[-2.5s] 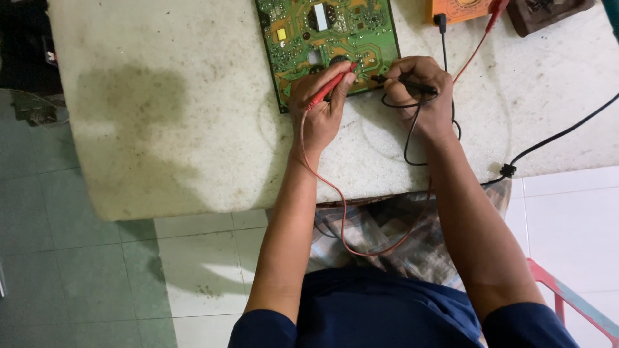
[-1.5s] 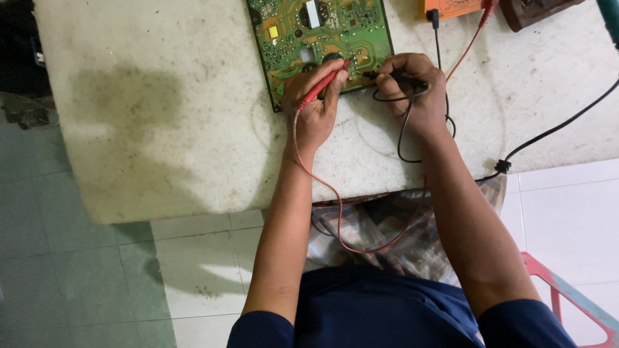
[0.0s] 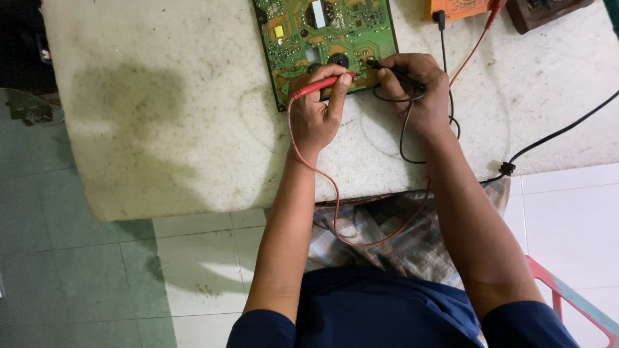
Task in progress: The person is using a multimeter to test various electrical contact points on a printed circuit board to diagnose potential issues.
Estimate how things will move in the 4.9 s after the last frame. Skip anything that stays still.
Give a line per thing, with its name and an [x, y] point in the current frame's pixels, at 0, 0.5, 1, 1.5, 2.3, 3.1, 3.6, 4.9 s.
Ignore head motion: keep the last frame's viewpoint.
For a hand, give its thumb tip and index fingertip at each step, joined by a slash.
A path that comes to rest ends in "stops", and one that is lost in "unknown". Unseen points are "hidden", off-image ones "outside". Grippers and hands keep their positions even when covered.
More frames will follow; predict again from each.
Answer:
red multimeter probe: [321, 84] [318, 81] [320, 81] [315, 82] [315, 83] [314, 84] [303, 85] [307, 83]
left hand: [347, 76]/[349, 75] [341, 71]/[339, 64] [342, 71]/[342, 64] [337, 71]/[338, 64] [339, 72]/[339, 68] [338, 73]/[340, 73] [327, 74]/[328, 74] [332, 72]/[330, 70]
right hand: [384, 72]/[382, 65] [387, 82]/[384, 77] [387, 82]/[384, 77] [387, 82]/[384, 78] [387, 82]/[383, 78] [387, 82]/[383, 78] [387, 82]/[383, 78] [392, 69]/[390, 66]

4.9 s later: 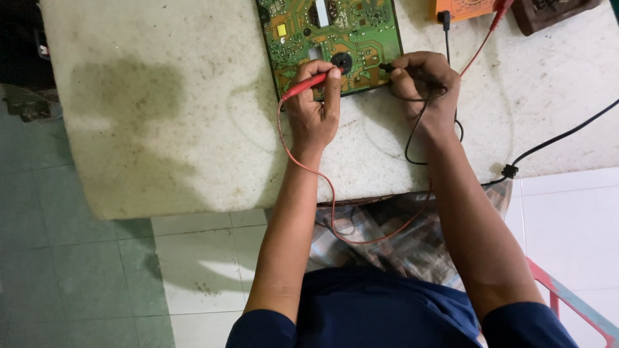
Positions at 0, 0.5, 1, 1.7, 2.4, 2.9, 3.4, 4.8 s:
red multimeter probe: [309, 83] [314, 82] [320, 83] [316, 78] [318, 78] [321, 77] [331, 75] [331, 77]
left hand: [335, 73]/[334, 70] [336, 71]/[334, 66] [339, 74]/[334, 60] [328, 66]/[324, 52] [332, 65]/[328, 53] [333, 67]/[330, 50] [344, 71]/[338, 49] [343, 70]/[340, 50]

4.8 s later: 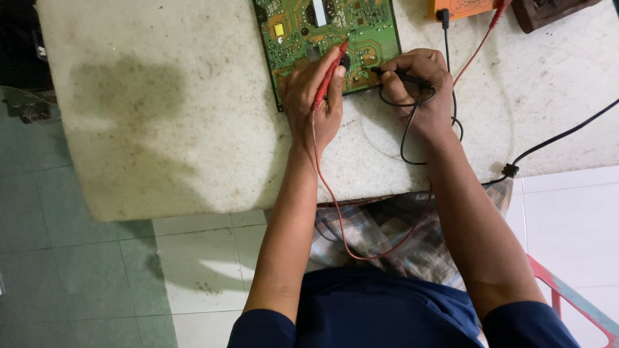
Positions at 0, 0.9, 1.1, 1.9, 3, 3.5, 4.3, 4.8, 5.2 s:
left hand: [341, 70]/[338, 50] [340, 71]/[338, 53] [342, 72]/[340, 53] [341, 72]/[341, 54] [339, 71]/[341, 57] [329, 67]/[327, 55] stops

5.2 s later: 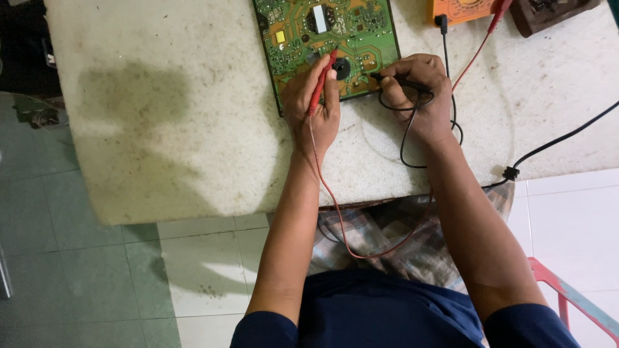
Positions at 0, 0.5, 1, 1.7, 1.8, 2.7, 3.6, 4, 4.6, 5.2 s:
red multimeter probe: [321, 82] [316, 84] [317, 84] [309, 82] [291, 76] [264, 37] [276, 44] [253, 39] [223, 31] [247, 34]
black multimeter probe: [400, 82] [400, 82] [400, 82] [425, 71] [439, 62] [441, 58] [427, 47] [425, 52] [425, 52] [428, 57]
left hand: [331, 72]/[329, 57] [325, 74]/[323, 59] [327, 75]/[323, 61] [325, 70]/[316, 54] [307, 63]/[301, 45] [282, 21]/[281, 11] [295, 30]/[297, 21] [270, 22]/[271, 16] [233, 15]/[235, 7] [262, 19]/[263, 8]
right hand: [388, 81]/[383, 75] [387, 79]/[384, 76] [387, 80]/[383, 77] [400, 68]/[407, 61] [416, 54]/[422, 48] [425, 51]/[431, 48] [410, 40]/[414, 37] [409, 44]/[410, 42] [412, 45]/[413, 41] [412, 50]/[411, 51]

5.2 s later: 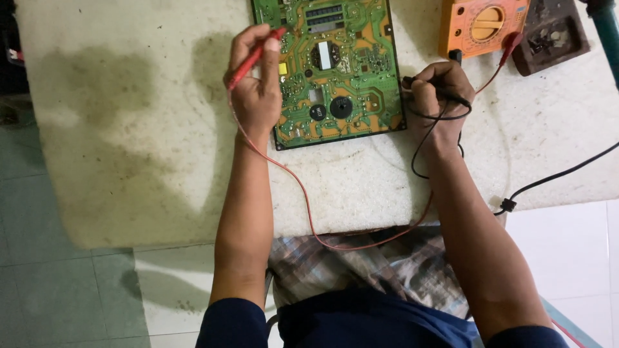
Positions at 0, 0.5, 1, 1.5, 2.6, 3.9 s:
red multimeter probe: [254, 58] [296, 73] [315, 80] [317, 80] [315, 79] [315, 72]
left hand: [272, 45]/[272, 32] [319, 68]/[321, 60] [334, 80]/[339, 67] [336, 80]/[342, 69] [336, 78]/[340, 70] [335, 70]/[338, 57]

